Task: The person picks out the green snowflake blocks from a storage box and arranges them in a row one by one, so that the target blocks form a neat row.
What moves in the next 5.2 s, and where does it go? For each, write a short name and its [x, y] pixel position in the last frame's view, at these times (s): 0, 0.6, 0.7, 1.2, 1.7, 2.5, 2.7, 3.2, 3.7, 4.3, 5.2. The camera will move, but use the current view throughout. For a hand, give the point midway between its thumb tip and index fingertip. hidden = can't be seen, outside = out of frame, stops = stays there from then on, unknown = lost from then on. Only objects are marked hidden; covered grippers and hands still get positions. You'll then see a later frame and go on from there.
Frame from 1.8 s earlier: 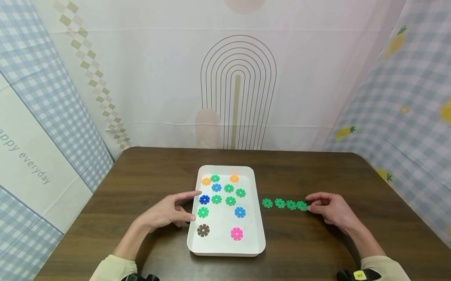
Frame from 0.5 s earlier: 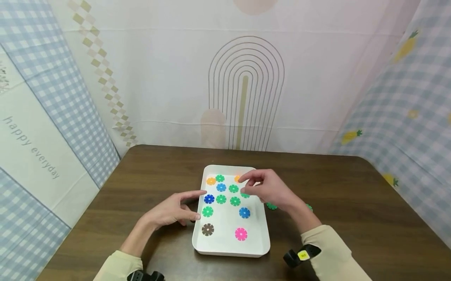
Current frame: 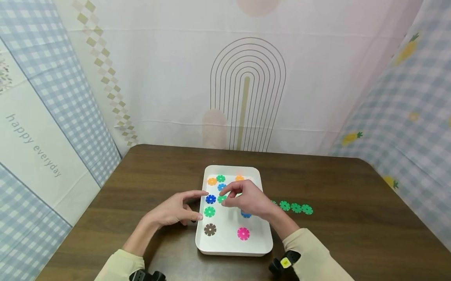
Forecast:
green snowflake block: [209, 212] [209, 212] [209, 212] [209, 212] [210, 212] [211, 212] [211, 212] [209, 213] [208, 213] [208, 213] [218, 204]
right hand: [223, 201] [213, 208] [213, 208] [213, 210] [213, 211] [214, 212] [214, 212] [213, 212] [212, 212] [211, 212] [221, 203]

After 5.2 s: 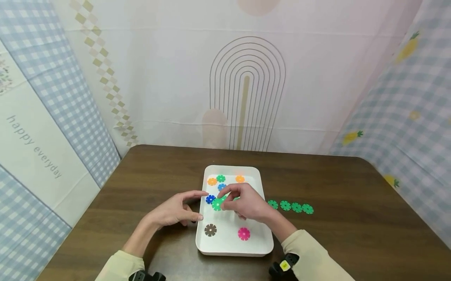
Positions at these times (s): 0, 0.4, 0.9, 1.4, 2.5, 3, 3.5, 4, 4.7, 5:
green snowflake block: [218, 205] [244, 200] [267, 201] [287, 203] [316, 203] [320, 206] [319, 208] stops
right hand: [221, 203] [246, 199] [270, 201] [290, 201] [318, 202] [322, 206] [323, 207] [323, 208] [315, 193] [290, 186]

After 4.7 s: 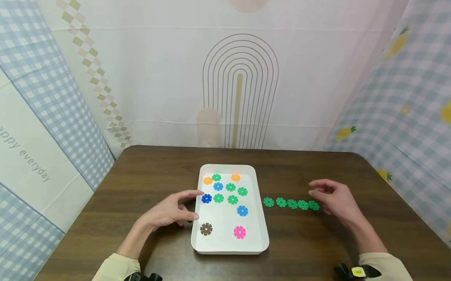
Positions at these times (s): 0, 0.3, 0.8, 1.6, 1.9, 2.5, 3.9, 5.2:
green snowflake block: [233, 200] [233, 200] [233, 200] [233, 200] [233, 200] [232, 200] [231, 197] [250, 189]
right hand: [310, 188] [285, 183] [253, 189] [235, 187] [234, 191] [232, 198] [230, 197] [253, 188]

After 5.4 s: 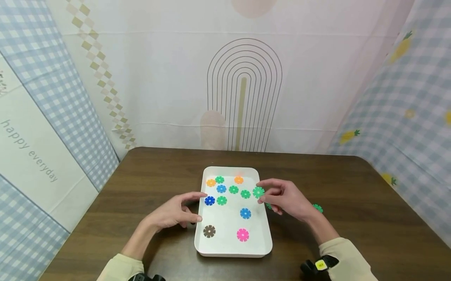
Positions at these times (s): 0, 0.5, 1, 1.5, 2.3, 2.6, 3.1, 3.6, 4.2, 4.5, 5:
green snowflake block: [259, 193] [270, 193] [288, 196] [308, 197] [323, 198] [326, 202] [330, 206] [329, 208] stops
right hand: [260, 192] [272, 194] [289, 195] [309, 196] [323, 197] [326, 201] [331, 205] [331, 207] [332, 208] [333, 205] [313, 186]

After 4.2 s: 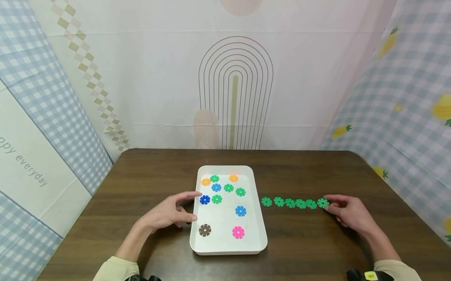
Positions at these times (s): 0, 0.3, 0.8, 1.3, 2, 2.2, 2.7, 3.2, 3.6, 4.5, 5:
right hand: [326, 202] [327, 199] [307, 181] [272, 178] [236, 185] [230, 189] [221, 196] [218, 197] [218, 199] stops

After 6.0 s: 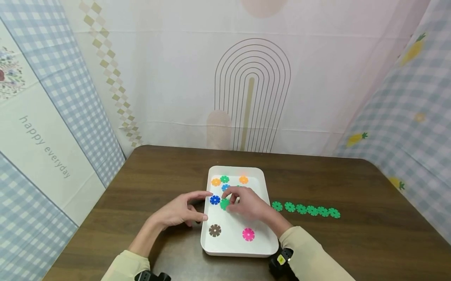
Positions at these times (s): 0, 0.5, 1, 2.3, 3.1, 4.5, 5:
green snowflake block: [225, 205] [226, 204] [226, 202] [242, 197] [257, 198] [296, 197] [312, 198]
right hand: [226, 204] [226, 203] [227, 201] [244, 198] [260, 198] [297, 198] [313, 198]

